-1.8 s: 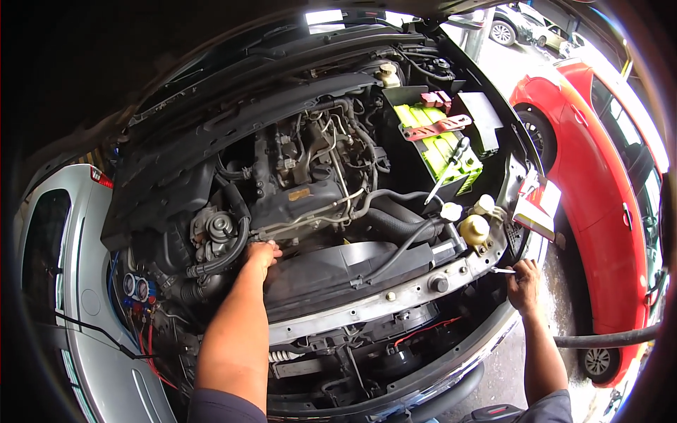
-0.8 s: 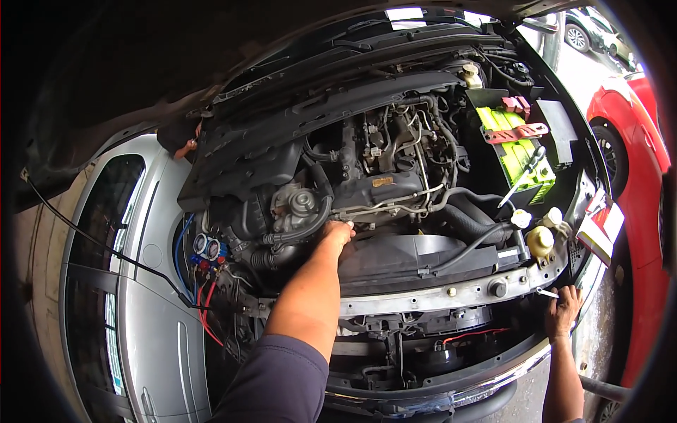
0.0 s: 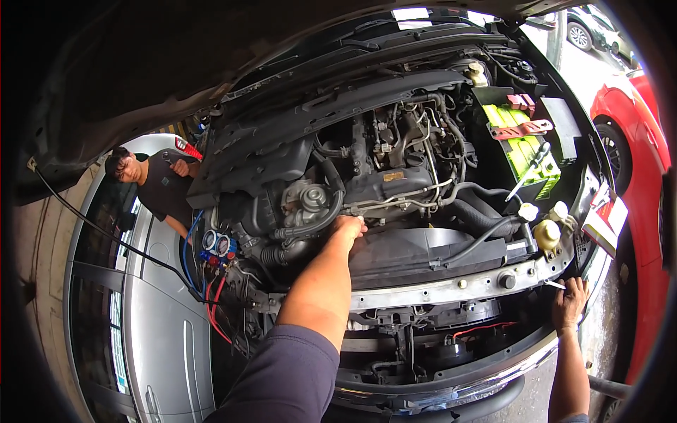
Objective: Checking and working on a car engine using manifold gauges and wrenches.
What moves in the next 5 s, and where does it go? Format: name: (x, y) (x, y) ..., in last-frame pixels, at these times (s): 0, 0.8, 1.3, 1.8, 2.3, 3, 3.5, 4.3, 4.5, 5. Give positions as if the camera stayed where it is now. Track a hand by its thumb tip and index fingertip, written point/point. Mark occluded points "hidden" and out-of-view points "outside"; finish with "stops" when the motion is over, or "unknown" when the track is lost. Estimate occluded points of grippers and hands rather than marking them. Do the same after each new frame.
large chrome ratchet wrench: hidden hidden hidden (153, 299) (164, 308) (133, 320) (189, 355) (216, 355) (220, 362) (226, 362)
left hand: (362, 216)/(363, 222) (366, 216)/(367, 221) (355, 223)/(350, 225) (167, 300)/(145, 301) (169, 307)/(158, 305) (142, 314)/(139, 307) (163, 345)/(162, 332) (193, 349)/(195, 331) (194, 357)/(196, 339) (199, 358)/(205, 342)
right hand: (564, 285)/(568, 288) (568, 283)/(569, 283) (567, 282)/(568, 281) (568, 280)/(570, 276) (615, 253)/(613, 253) (607, 210)/(610, 203) (607, 206)/(609, 201) (601, 195)/(603, 197) (608, 189)/(611, 188) (615, 199)/(613, 199)

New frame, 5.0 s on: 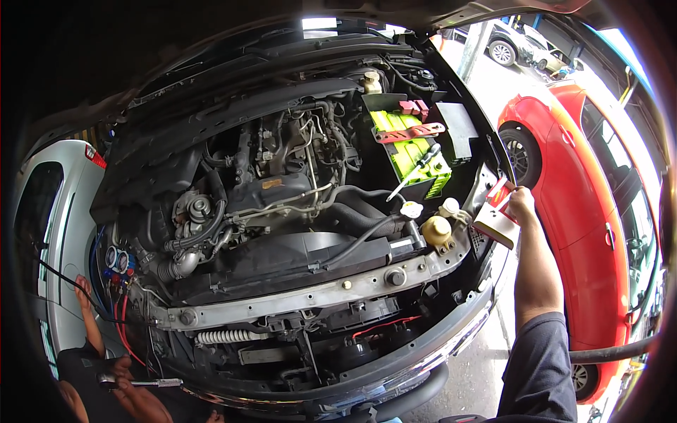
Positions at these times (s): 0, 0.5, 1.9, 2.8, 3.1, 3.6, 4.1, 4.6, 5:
large chrome ratchet wrench: (140, 382) (192, 400) (278, 413) (295, 411) outside outside outside (279, 410) (265, 408)
short chrome socket: hidden hidden hidden (260, 407) outside outside (262, 419) hidden hidden
left hand: (116, 379)/(118, 363) (205, 393)/(210, 385) (293, 403)/(293, 402) (264, 414)/(252, 393) outside/(257, 415) outside (253, 410)/(268, 413) (268, 397)/(269, 397) (244, 397)/(253, 394)
right hand: (515, 192)/(513, 192) (443, 253)/(434, 243) (503, 180)/(508, 177) (297, 408)/(303, 406) outside/(279, 422) outside outside (286, 420)/(284, 402) outside/(270, 418)

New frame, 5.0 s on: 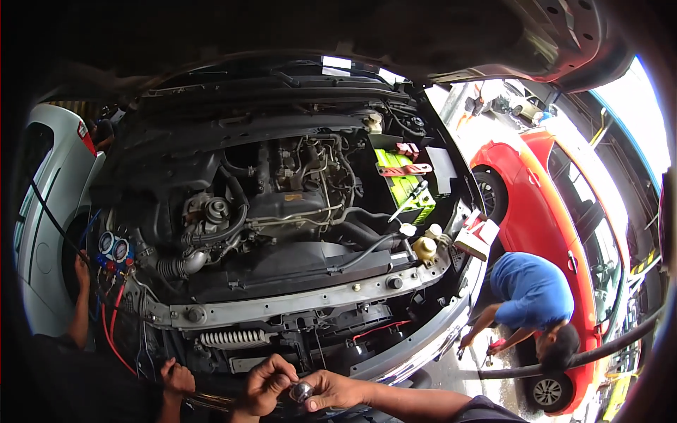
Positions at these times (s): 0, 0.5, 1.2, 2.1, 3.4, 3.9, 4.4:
large chrome ratchet wrench: (301, 392) (286, 256) (274, 239) hidden (237, 213) (227, 224) (236, 211)
left hand: (287, 379)/(290, 379) (243, 255)/(251, 254) (264, 248)/(261, 245) (265, 241)/(266, 232) (257, 237)/(258, 230) (254, 235)/(260, 225) (249, 234)/(256, 223)
right hand: (305, 410)/(299, 407) (313, 256)/(314, 253) (289, 237)/(293, 235) (249, 216)/(247, 203) (234, 229)/(241, 211) (224, 230)/(234, 208) (228, 230)/(237, 207)

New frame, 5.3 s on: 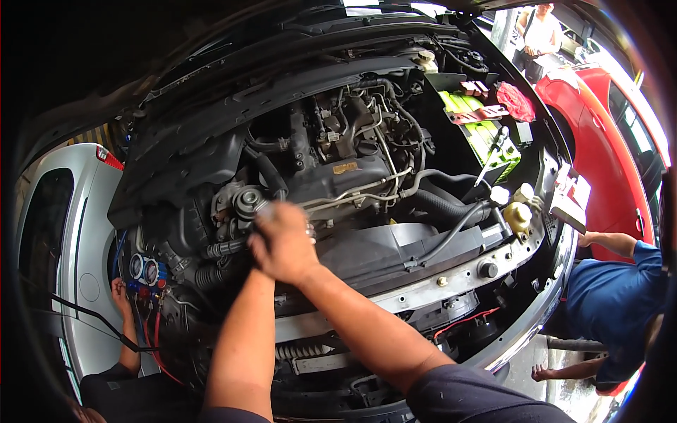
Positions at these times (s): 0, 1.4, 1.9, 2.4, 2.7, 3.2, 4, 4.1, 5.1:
large chrome ratchet wrench: (264, 208) hidden (378, 193) (373, 198) (372, 193) (377, 189) (383, 184) (324, 192) (352, 248)
left hand: (289, 226)/(298, 208) (314, 239)/(316, 231) (363, 231)/(357, 227) (370, 227)/(358, 222) (372, 228)/(359, 225) (370, 226)/(363, 218) (352, 229)/(353, 225) (357, 215)/(359, 209) (349, 207)/(353, 202)
right hand: (266, 237)/(271, 211) (307, 216)/(286, 182) (389, 190)/(399, 148) (390, 186)/(394, 157) (381, 181)/(386, 153) (306, 200)/(309, 171) (375, 179)/(383, 178) (343, 205)/(348, 193) (360, 240)/(348, 227)

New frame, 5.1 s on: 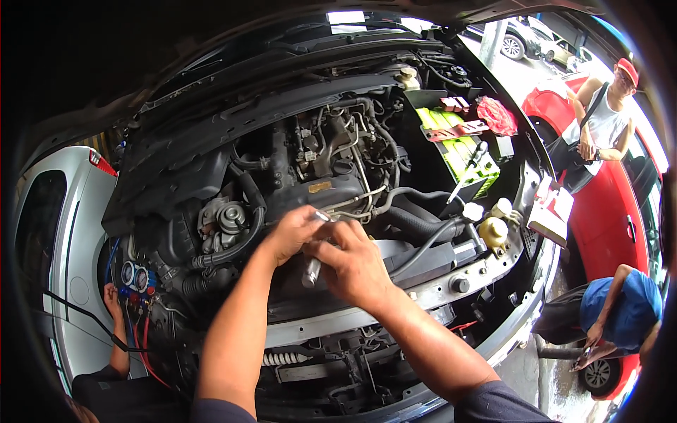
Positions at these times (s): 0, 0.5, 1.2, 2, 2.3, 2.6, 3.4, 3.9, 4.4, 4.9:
large chrome ratchet wrench: (314, 264) (404, 334) (563, 210) (455, 150) (458, 150) (456, 150) (463, 144) stops
short chrome socket: (322, 216) (386, 331) (285, 334) (292, 296) (292, 294) (276, 289) (286, 239) (289, 240) (293, 241) (297, 242)
left hand: (323, 224)/(327, 219) (395, 332)/(387, 313) (297, 338)/(285, 328) (299, 295)/(288, 287) (296, 296)/(288, 285) (282, 289)/(274, 281) (294, 241)/(289, 254) (288, 246)/(291, 243) (294, 233)/(288, 231) (298, 240)/(285, 239)
right hand: (327, 256)/(315, 245) (423, 312)/(391, 326) (567, 217)/(570, 190) (469, 151)/(456, 150) (464, 152)/(452, 143) (467, 158)/(453, 139) (364, 241)/(362, 235) (293, 245)/(297, 244) (288, 240)/(296, 236) (310, 242)/(309, 240)

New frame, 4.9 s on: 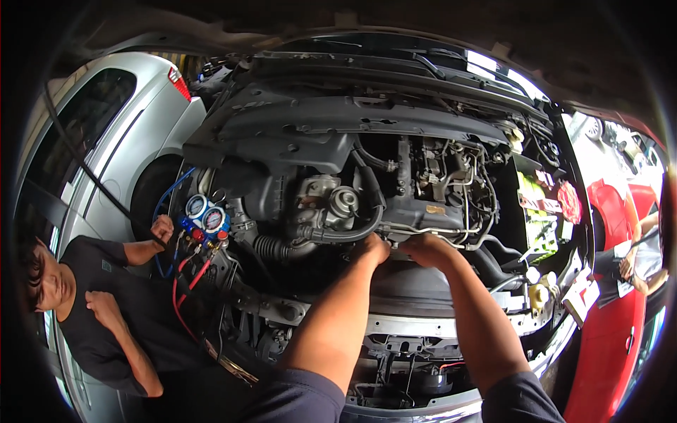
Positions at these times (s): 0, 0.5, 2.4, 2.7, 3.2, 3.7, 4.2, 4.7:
short chrome socket: (396, 246) (555, 347) (560, 331) stops
left hand: (388, 243)/(372, 237) (382, 236)/(378, 244) stops
right hand: (409, 251)/(405, 249) (553, 341)/(556, 337) (558, 328)/(567, 329) stops

